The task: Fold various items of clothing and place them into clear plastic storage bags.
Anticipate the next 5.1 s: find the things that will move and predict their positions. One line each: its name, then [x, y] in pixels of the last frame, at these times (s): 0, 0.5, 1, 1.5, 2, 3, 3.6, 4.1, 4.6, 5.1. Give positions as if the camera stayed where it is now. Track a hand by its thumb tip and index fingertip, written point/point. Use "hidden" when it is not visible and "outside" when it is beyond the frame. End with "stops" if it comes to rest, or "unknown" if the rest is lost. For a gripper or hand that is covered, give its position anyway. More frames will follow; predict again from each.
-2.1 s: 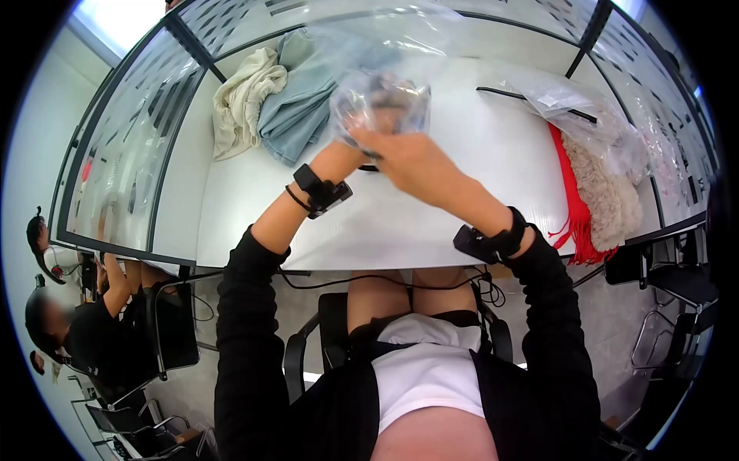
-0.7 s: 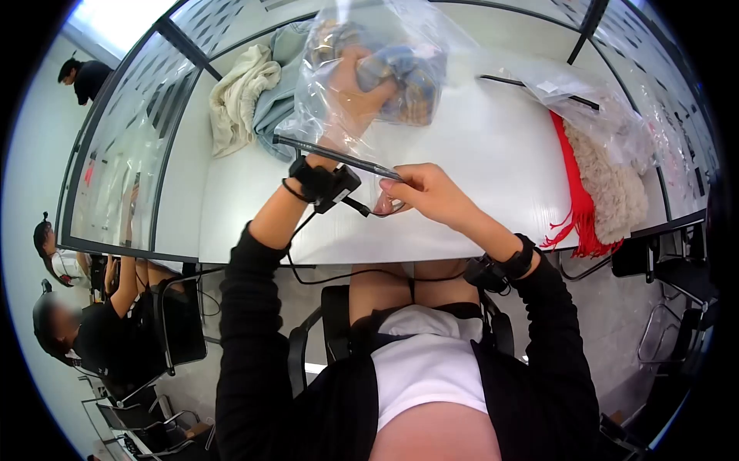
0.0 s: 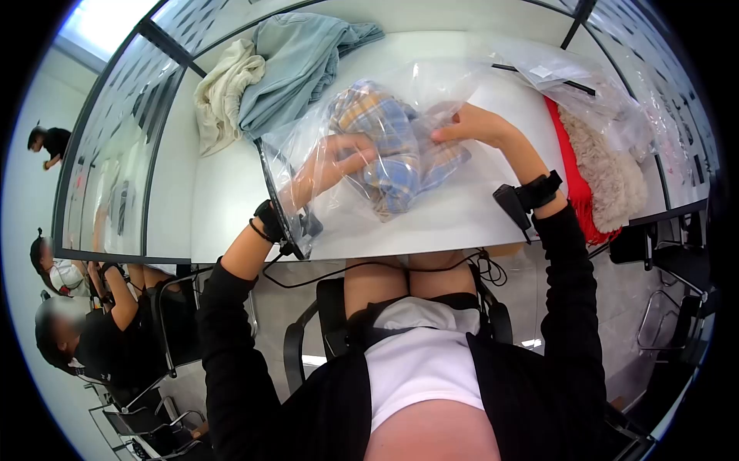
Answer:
blue and orange plaid garment: [387, 144] [383, 146] [386, 150] [395, 152] [431, 137] [383, 152] [376, 143] [386, 139] [402, 117] [406, 118]
clear storage bag with black zipper: [369, 156] [377, 146] [380, 150] [400, 151] [426, 141] [380, 153] [372, 147] [374, 148] [384, 131] [393, 134]
left hand: [374, 157]/[371, 161] [301, 189]/[315, 158] [310, 183]/[315, 145] [337, 179]/[318, 127] [385, 199]/[385, 159] [354, 202]/[346, 150] [305, 161]/[294, 134] [308, 198]/[304, 173] [385, 169]/[414, 144] [390, 217]/[413, 193]
right hand: [430, 136]/[428, 119] [437, 122]/[441, 113] [458, 83]/[456, 75] [440, 63]/[459, 61] [373, 191]/[378, 183] [418, 138]/[414, 105] [383, 123]/[375, 88] [404, 125]/[399, 98] [374, 213]/[378, 208] [411, 210]/[422, 189]

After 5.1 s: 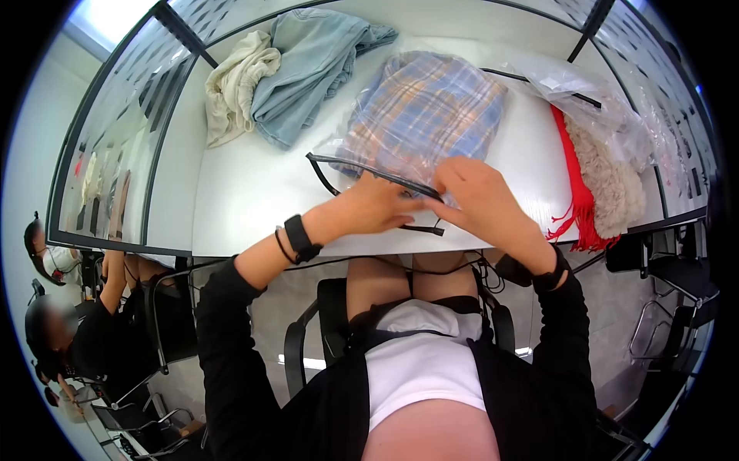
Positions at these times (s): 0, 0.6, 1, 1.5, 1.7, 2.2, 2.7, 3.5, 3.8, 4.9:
blue and orange plaid garment: [425, 119] [429, 124] [426, 132] [426, 132] [428, 133] [428, 134] [423, 138] stops
clear storage bag with black zipper: [416, 133] [424, 139] [422, 144] [428, 146] [424, 145] [425, 145] [421, 149] [412, 142] [413, 145] [417, 146]
left hand: [404, 216]/[428, 193] [372, 185]/[389, 151] [376, 230]/[393, 199] [412, 245]/[423, 227] [434, 249]/[458, 233] [449, 242]/[468, 227] [380, 218]/[393, 183] [339, 188]/[340, 175] [336, 196]/[338, 185] [376, 230]/[380, 215]
right hand: [431, 207]/[444, 187] [432, 215]/[418, 175] [484, 221]/[483, 191] [495, 194]/[492, 181] [500, 185]/[484, 165] [501, 187]/[476, 159] [467, 197]/[454, 164] [447, 211]/[439, 176] [451, 212]/[444, 178] [452, 222]/[445, 213]

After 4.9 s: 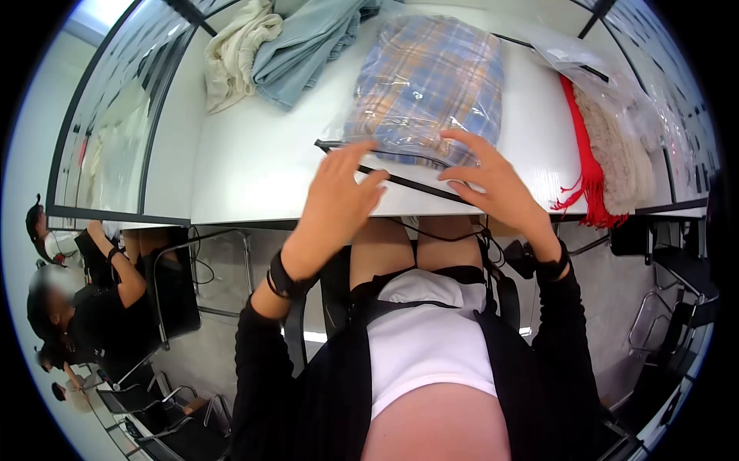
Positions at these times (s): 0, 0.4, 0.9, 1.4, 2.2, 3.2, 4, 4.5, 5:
blue and orange plaid garment: [427, 89] [441, 95] [442, 94] [446, 95] [456, 96] [455, 102] [458, 103] [455, 98] [452, 98]
clear storage bag with black zipper: [424, 101] [436, 106] [437, 103] [441, 102] [452, 103] [453, 111] [458, 111] [455, 105] [451, 105]
left hand: [380, 187]/[384, 171] [464, 212]/[479, 197] [454, 208]/[463, 199] [472, 198]/[474, 191] [473, 190]/[474, 185] [464, 185]/[467, 181] [479, 185]/[479, 177] [462, 181]/[465, 176] [446, 181]/[447, 176]
right hand: [460, 181]/[453, 171] [487, 216]/[491, 196] [483, 209]/[483, 201] [484, 198]/[490, 192] [500, 196]/[505, 189] [508, 186]/[511, 182] [497, 180]/[502, 175] [485, 180]/[485, 174] [472, 184]/[476, 177]

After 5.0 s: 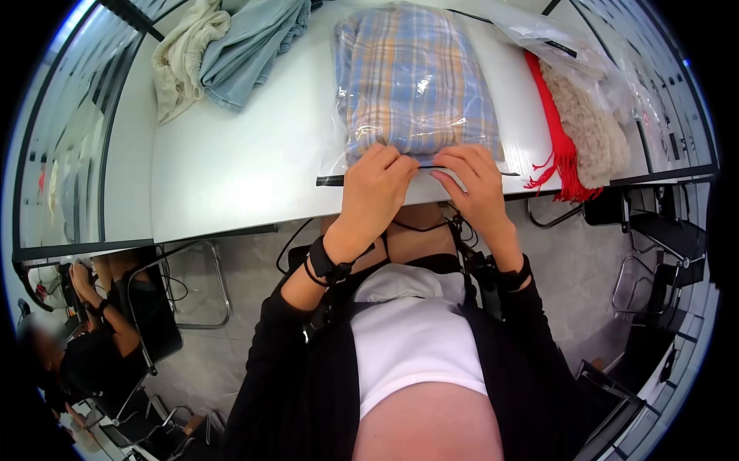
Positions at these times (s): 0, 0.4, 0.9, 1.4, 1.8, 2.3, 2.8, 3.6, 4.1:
blue and orange plaid garment: [412, 81] [413, 83] [416, 83] [415, 85] [414, 87] [411, 91] [411, 93] [418, 101] [418, 101]
clear storage bag with black zipper: [412, 89] [413, 92] [416, 92] [414, 94] [414, 95] [411, 99] [411, 101] [418, 108] [418, 109]
left hand: [412, 170]/[412, 165] [402, 179]/[402, 167] [395, 175]/[396, 169] [394, 176]/[394, 173] [395, 177]/[392, 170] [366, 180]/[366, 174] [365, 187]/[363, 173] [362, 190]/[360, 181] [361, 184]/[360, 177]
right hand: [440, 171]/[445, 164] [435, 170]/[440, 165] [422, 177]/[425, 169] [419, 176]/[422, 168] [410, 176]/[414, 168] [403, 182]/[405, 169] [399, 180]/[395, 172] [392, 189]/[392, 179] [387, 184]/[386, 179]

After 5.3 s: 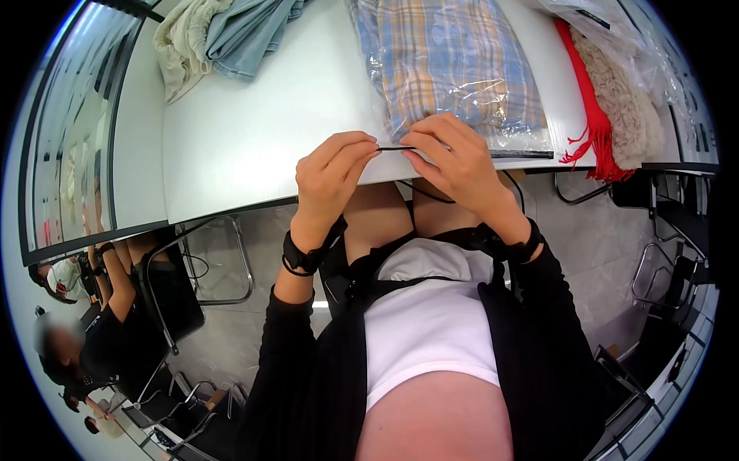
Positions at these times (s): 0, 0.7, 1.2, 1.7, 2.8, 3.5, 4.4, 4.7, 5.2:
blue and orange plaid garment: [450, 62] [449, 62] [449, 62] [460, 67] [470, 61] stops
clear storage bag with black zipper: [450, 70] [449, 70] [449, 70] [460, 74] [469, 68] stops
left hand: [372, 149]/[371, 144] [375, 153]/[376, 142] [380, 149]/[378, 145] [396, 149]/[400, 144] [444, 156]/[448, 148] stops
right hand: [409, 153]/[412, 143] [400, 152]/[404, 145] [417, 153]/[421, 144] [439, 151]/[441, 145] [465, 163]/[472, 154] [463, 157]/[470, 150] [462, 159]/[468, 151] [461, 159]/[466, 150] [478, 163]/[484, 154]

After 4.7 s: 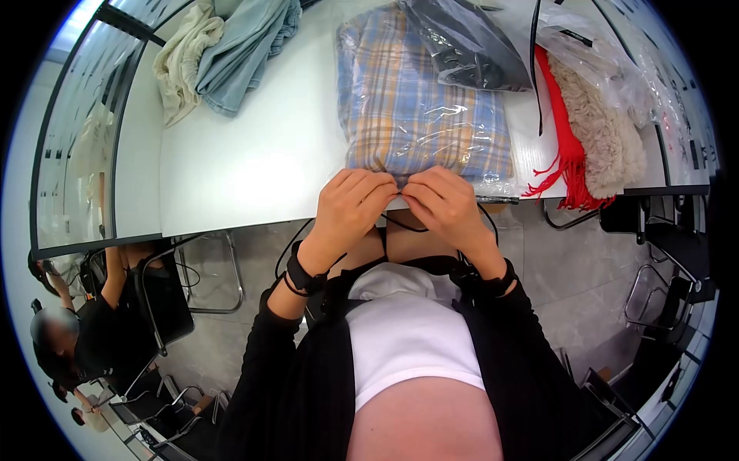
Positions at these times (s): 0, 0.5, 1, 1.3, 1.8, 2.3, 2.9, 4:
blue and orange plaid garment: [421, 101] [421, 103] [423, 99] [422, 99] [423, 100] [390, 108] [375, 139] [361, 138]
clear storage bag with black zipper: [421, 108] [421, 109] [423, 106] [422, 106] [422, 110] [389, 116] [375, 145] [362, 146]
bagged dark gray garment: [473, 44] [473, 44] [473, 44] [473, 44] [473, 44] [463, 41] [514, 56] [496, 32]
left hand: [391, 194]/[392, 188] [390, 194]/[390, 188] [388, 191]/[387, 189] [390, 207]/[389, 194] [336, 111]/[311, 97] [332, 117]/[311, 65] [372, 142]/[359, 96] [301, 193]/[333, 156]
right hand: [408, 197]/[411, 189] [426, 200]/[429, 192] [414, 198]/[417, 192] [432, 192]/[439, 175] [533, 92]/[549, 80] [525, 59]/[527, 52] [548, 66]/[569, 48] [458, 50]/[394, 50]

